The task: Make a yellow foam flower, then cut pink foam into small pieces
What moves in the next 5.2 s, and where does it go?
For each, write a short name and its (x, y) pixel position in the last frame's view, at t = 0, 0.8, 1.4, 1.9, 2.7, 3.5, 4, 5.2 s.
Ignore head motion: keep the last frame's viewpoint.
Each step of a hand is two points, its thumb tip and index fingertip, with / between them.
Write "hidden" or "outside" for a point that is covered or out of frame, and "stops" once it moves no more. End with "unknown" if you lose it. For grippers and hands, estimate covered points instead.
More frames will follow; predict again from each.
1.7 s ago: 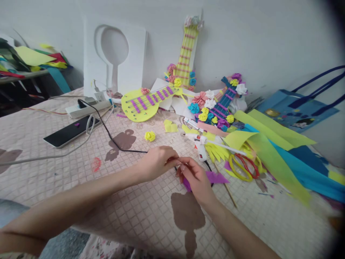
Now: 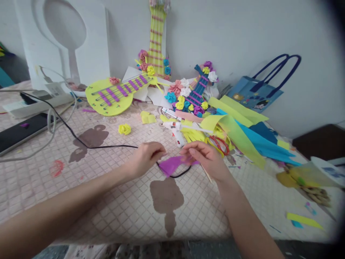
pink foam strip: (175, 164) (178, 160) (165, 151) (164, 155) (170, 163) (142, 126) (133, 141) (136, 148)
scissors with yellow and red handles: (217, 144) (217, 144) (217, 144) (217, 144) (217, 144) (218, 142) (248, 126) hidden
left hand: (164, 153)/(164, 157) (167, 164)/(167, 166) (152, 135)/(149, 138) (148, 135)/(146, 132) (168, 163)/(163, 164) (146, 130)/(142, 131) (149, 138)/(145, 136) (153, 141)/(149, 144)
right hand: (191, 148)/(186, 150) (192, 158)/(195, 159) (180, 158)/(177, 149) (180, 160)/(176, 150) (191, 159)/(186, 151) (212, 142)/(219, 139) (239, 131)/(232, 131) unknown

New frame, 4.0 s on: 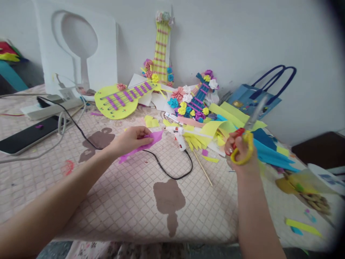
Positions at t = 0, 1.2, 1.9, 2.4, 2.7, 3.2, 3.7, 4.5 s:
pink foam strip: (141, 145) (145, 152) (139, 137) (140, 136) (144, 137) (147, 139) (147, 140) (143, 142)
scissors with yellow and red handles: (246, 133) hidden (172, 154) (173, 155) (172, 155) (171, 156) (170, 156) hidden
left hand: (153, 141)/(150, 140) (158, 144)/(153, 148) (145, 128)/(150, 129) (145, 128)/(151, 130) (151, 135)/(155, 136) (153, 139)/(156, 142) stops

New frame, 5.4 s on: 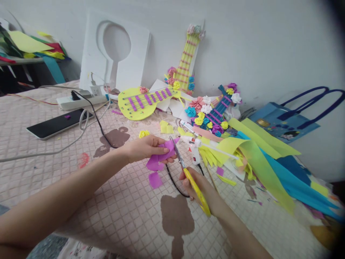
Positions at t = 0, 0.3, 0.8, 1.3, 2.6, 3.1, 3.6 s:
pink foam strip: (161, 154) (161, 155) (166, 174) (173, 168) (154, 149) (152, 153) (152, 155)
scissors with yellow and red handles: (186, 170) (186, 169) (189, 167) (198, 163) (191, 171) (186, 173) (185, 174)
left hand: (173, 153)/(175, 157) (172, 154)/(174, 158) (180, 177)/(183, 171) (171, 178)/(175, 170) (165, 142)/(165, 139) (168, 146)/(168, 137) (168, 148)/(170, 137)
right hand: (178, 178)/(185, 182) (178, 179)/(185, 182) (177, 178)/(184, 172) (187, 172)/(191, 166) (184, 182)/(183, 179) (183, 180)/(184, 183) (182, 183)/(182, 182)

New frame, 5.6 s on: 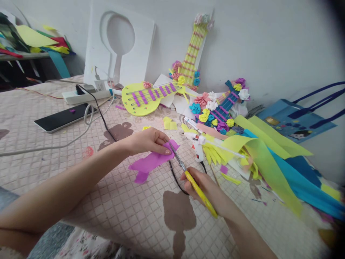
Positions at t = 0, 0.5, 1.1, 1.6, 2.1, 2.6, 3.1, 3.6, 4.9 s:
pink foam strip: (154, 159) (153, 160) (152, 165) (158, 174) (162, 155) (156, 144) (158, 150) (158, 150) (157, 156)
scissors with yellow and red handles: (187, 173) (187, 174) (190, 167) (190, 164) (198, 161) (191, 168) (189, 169) stops
left hand: (171, 155)/(173, 151) (171, 156)/(172, 154) (173, 159)/(176, 152) (180, 170)/(182, 161) (175, 157)/(175, 161) (169, 143)/(171, 145) (172, 150)/(173, 154) (172, 150)/(172, 154) (173, 156)/(173, 161)
right hand: (182, 182)/(183, 183) (182, 182)/(183, 184) (182, 175)/(187, 176) (178, 172)/(185, 168) (189, 168)/(191, 166) (184, 178)/(184, 176) (182, 179)/(187, 180) (183, 179)/(187, 181) (183, 179)/(183, 182)

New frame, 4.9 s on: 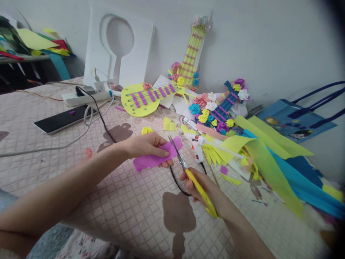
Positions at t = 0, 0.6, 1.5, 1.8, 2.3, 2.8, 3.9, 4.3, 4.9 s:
pink foam strip: (156, 157) (156, 159) (160, 145) (161, 139) (162, 145) (162, 145) (159, 153) (159, 154) (161, 164)
scissors with yellow and red handles: (187, 170) (188, 166) (195, 165) (192, 167) (189, 170) (188, 170) (187, 172) (187, 172) (189, 165)
left hand: (172, 157)/(172, 162) (173, 161)/(173, 164) (170, 147)/(171, 148) (169, 141)/(167, 143) (172, 147)/(171, 149) (172, 148)/(172, 150) (173, 155)/(172, 158) (174, 157)/(173, 160) (177, 167)/(175, 166)
right hand: (182, 180)/(183, 183) (180, 177)/(185, 178) (185, 176)/(189, 172) (185, 179)/(188, 175) (183, 180)/(187, 177) (184, 182)/(186, 179) (180, 183)/(183, 183) (179, 181)/(183, 185) (180, 175)/(185, 177)

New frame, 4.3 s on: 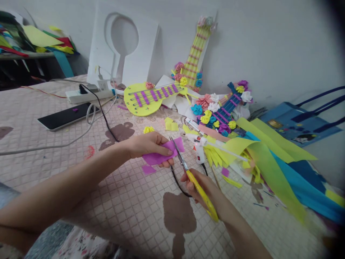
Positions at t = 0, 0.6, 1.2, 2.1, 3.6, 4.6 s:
pink foam strip: (162, 154) (163, 164) (171, 169) (166, 140) (173, 155) (178, 165)
scissors with yellow and red handles: (189, 173) (191, 166) (196, 162) (188, 172) (200, 163) (207, 163)
left hand: (176, 157)/(175, 160) (179, 167)/(177, 167) (175, 177)/(175, 180) (171, 147)/(171, 148) (180, 160)/(174, 161) (184, 175)/(179, 175)
right hand: (180, 182)/(185, 185) (182, 175)/(186, 178) (184, 172)/(188, 171) (182, 183)/(184, 181) (189, 170)/(190, 168) (191, 172)/(195, 167)

